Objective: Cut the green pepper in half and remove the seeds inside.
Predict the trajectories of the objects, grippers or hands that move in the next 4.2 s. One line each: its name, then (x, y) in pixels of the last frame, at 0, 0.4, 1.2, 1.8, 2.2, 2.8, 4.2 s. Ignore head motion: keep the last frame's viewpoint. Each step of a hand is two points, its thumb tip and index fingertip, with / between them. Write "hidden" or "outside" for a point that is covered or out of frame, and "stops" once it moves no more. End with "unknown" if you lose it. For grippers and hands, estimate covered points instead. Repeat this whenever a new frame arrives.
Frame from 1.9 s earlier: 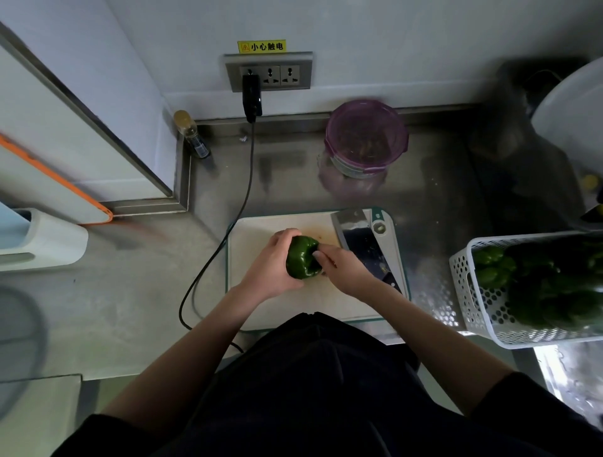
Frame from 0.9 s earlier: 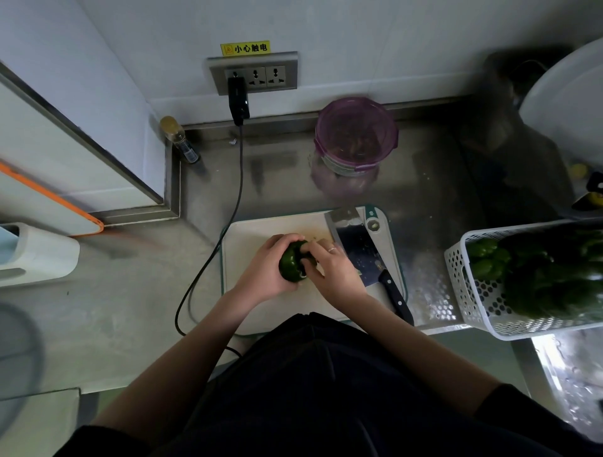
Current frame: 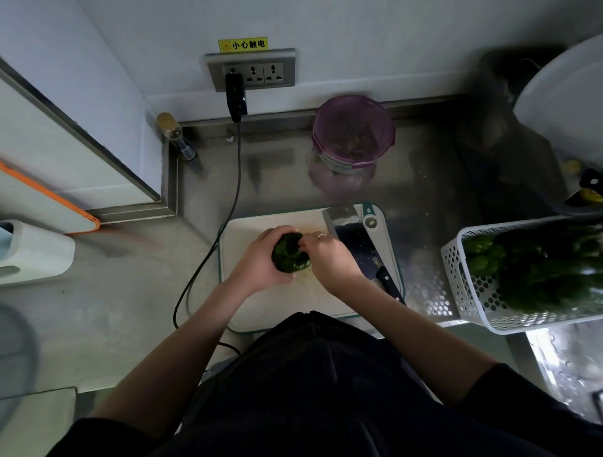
green bell pepper: (290, 253) (293, 252) (284, 250) (275, 249) (264, 258) (266, 243) (273, 263)
pepper stem with seed core: hidden hidden (308, 236) (318, 238) (303, 207) (297, 192) (295, 193)
black-handled cleaver: (363, 253) (363, 253) (363, 253) (363, 253) (363, 253) (363, 253) (347, 257)
left hand: (293, 276)/(295, 230) (295, 276)/(297, 231) (291, 278)/(289, 228) (284, 277)/(272, 227) (270, 281)/(260, 235) (280, 270)/(261, 224) (283, 283)/(269, 244)
right hand: (314, 250)/(303, 238) (311, 242)/(305, 245) (323, 229)/(318, 230) (328, 236)/(329, 229) (318, 203)/(310, 197) (312, 185)/(307, 179) (374, 278)/(405, 267)

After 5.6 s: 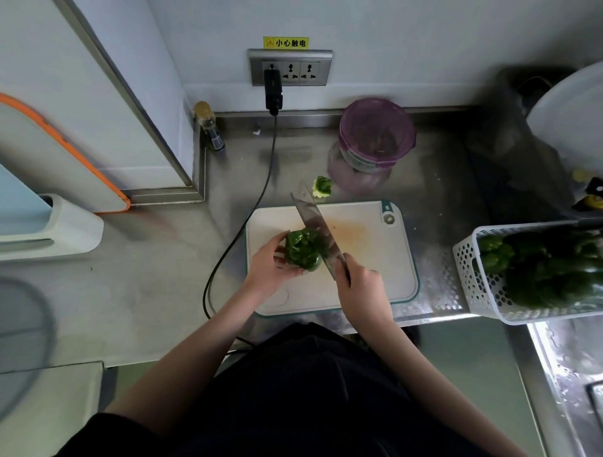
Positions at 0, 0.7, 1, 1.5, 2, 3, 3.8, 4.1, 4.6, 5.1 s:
green bell pepper: (304, 249) (306, 249) (312, 250) (314, 253) (316, 250) (330, 255) (322, 252) (313, 259) (308, 254) (298, 255)
black-handled cleaver: (321, 234) (310, 234) (333, 222) (319, 229) (304, 236) (324, 236) (320, 238) (320, 237) (369, 246) (396, 255)
left hand: (308, 272)/(291, 234) (312, 271)/(293, 234) (325, 273)/(299, 247) (322, 277)/(299, 250) (322, 274)/(300, 249) (330, 276)/(314, 257) (316, 256)/(303, 258) (304, 257)/(297, 260) (295, 250)/(293, 244) (290, 257)/(283, 242)
right hand: (336, 260)/(338, 273) (327, 261)/(332, 274) (344, 254)/(344, 271) (335, 266)/(336, 277) (340, 274)/(335, 270) (348, 258)/(354, 264) (341, 263)/(346, 274) (341, 257)/(347, 271) (386, 267)/(385, 283) (406, 266)/(399, 293)

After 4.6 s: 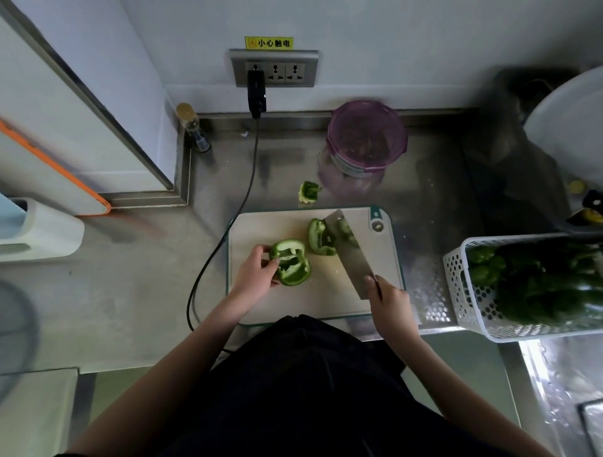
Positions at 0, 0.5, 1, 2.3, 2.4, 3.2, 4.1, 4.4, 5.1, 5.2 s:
green bell pepper: (290, 262) (280, 263) (286, 265) (288, 258) (286, 257) (281, 253) (281, 255) (276, 244) (270, 239) (275, 242)
black-handled cleaver: (351, 256) (382, 270) (358, 241) stops
left hand: (277, 257)/(275, 251) (271, 265)/(265, 249) (282, 255)/(274, 246) (277, 252)/(284, 249) (276, 250)/(284, 247) (269, 248)/(277, 245) (269, 250)/(279, 244) (266, 242)/(268, 224) (265, 244)/(268, 227) (270, 247)/(276, 229)
right hand: (368, 278)/(367, 295) (390, 276)/(383, 304) (366, 248)/(375, 265) (312, 245)/(307, 243) (295, 247)/(303, 243) (322, 219)/(309, 211) (299, 215)/(287, 213) (300, 211)/(293, 207) (278, 233)/(277, 225) (278, 233)/(277, 225)

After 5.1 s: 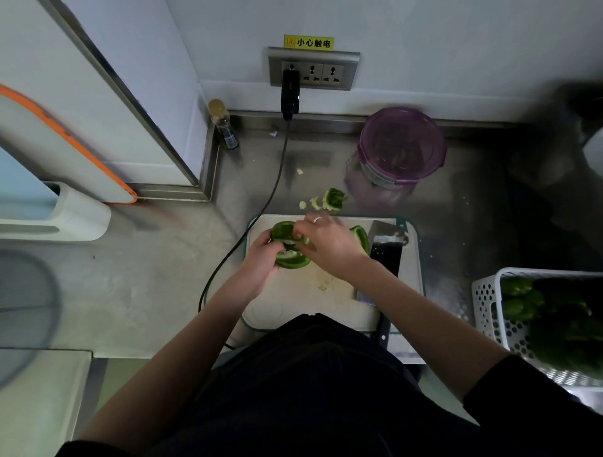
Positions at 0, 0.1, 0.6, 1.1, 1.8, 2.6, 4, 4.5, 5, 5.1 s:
green bell pepper: (289, 245) (294, 248) (298, 260) (301, 252) (307, 263) (306, 255) (305, 226) (307, 242) (301, 245) (300, 245)
left hand: (283, 250)/(288, 232) (288, 253)/(296, 235) (291, 260)/(300, 247) (294, 257)/(302, 242) (299, 263)/(306, 255) (303, 258)/(307, 248) (303, 236)/(299, 219) (309, 226)/(305, 231) (302, 219)/(302, 227) (300, 219)/(301, 227)
right hand: (298, 241)/(298, 232) (298, 241)/(298, 231) (309, 244)/(302, 228) (307, 256)/(312, 237) (310, 256)/(314, 252) (317, 252)/(306, 240) (312, 235)/(313, 241) (319, 241)/(320, 250) (309, 238)/(312, 234) (309, 237)/(310, 234)

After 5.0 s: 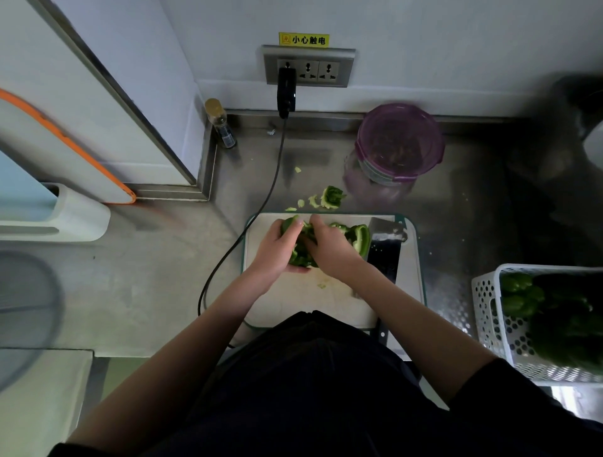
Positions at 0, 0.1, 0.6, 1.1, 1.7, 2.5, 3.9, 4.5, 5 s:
green bell pepper: (300, 243) (299, 243) (300, 250) (278, 225) (286, 222) (288, 224) (291, 232) (288, 238) (277, 234)
left hand: (300, 217)/(300, 226) (298, 217)/(300, 225) (300, 224)/(296, 233) (269, 212)/(269, 209) (285, 219)/(286, 207) (288, 217)/(289, 206) (287, 253)/(296, 222) (280, 241)/(282, 221) (270, 248)/(270, 218)
right hand: (307, 236)/(310, 232) (307, 235)/(309, 233) (313, 243)/(315, 240) (318, 206)/(305, 183) (282, 229)/(297, 214) (303, 237)/(301, 227) (289, 251)/(292, 245) (307, 226)/(305, 223) (353, 215)/(362, 204)

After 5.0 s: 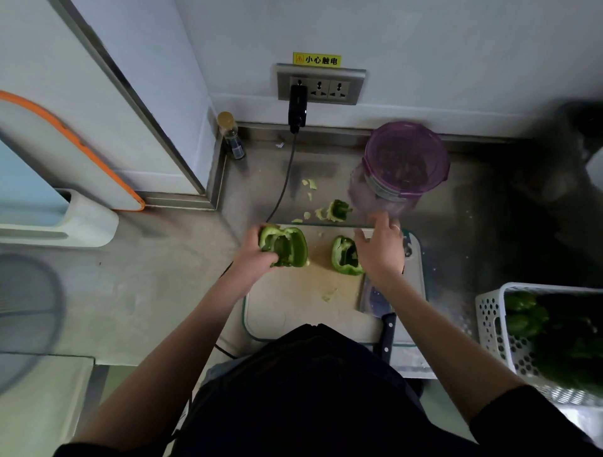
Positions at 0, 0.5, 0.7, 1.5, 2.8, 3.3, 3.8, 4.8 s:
green bell pepper: (284, 246) (296, 263) (278, 245) stops
green bell pepper half: (347, 255) (351, 259) (341, 270) (323, 269) (322, 251) (320, 248) (298, 234) (341, 235)
left hand: (276, 259)/(276, 229) (303, 248)/(289, 233) (334, 219)/(333, 223) (322, 240)/(326, 231) (314, 238)/(315, 226) (309, 233)/(314, 226) (289, 221)/(292, 223) (311, 219)/(304, 215)
right hand: (358, 228)/(368, 218) (355, 248)/(359, 228) (335, 246)/(342, 231) (329, 233)/(327, 240) (318, 247)/(321, 261) (316, 226)/(318, 238) (328, 191)/(324, 186) (313, 227)/(331, 239)

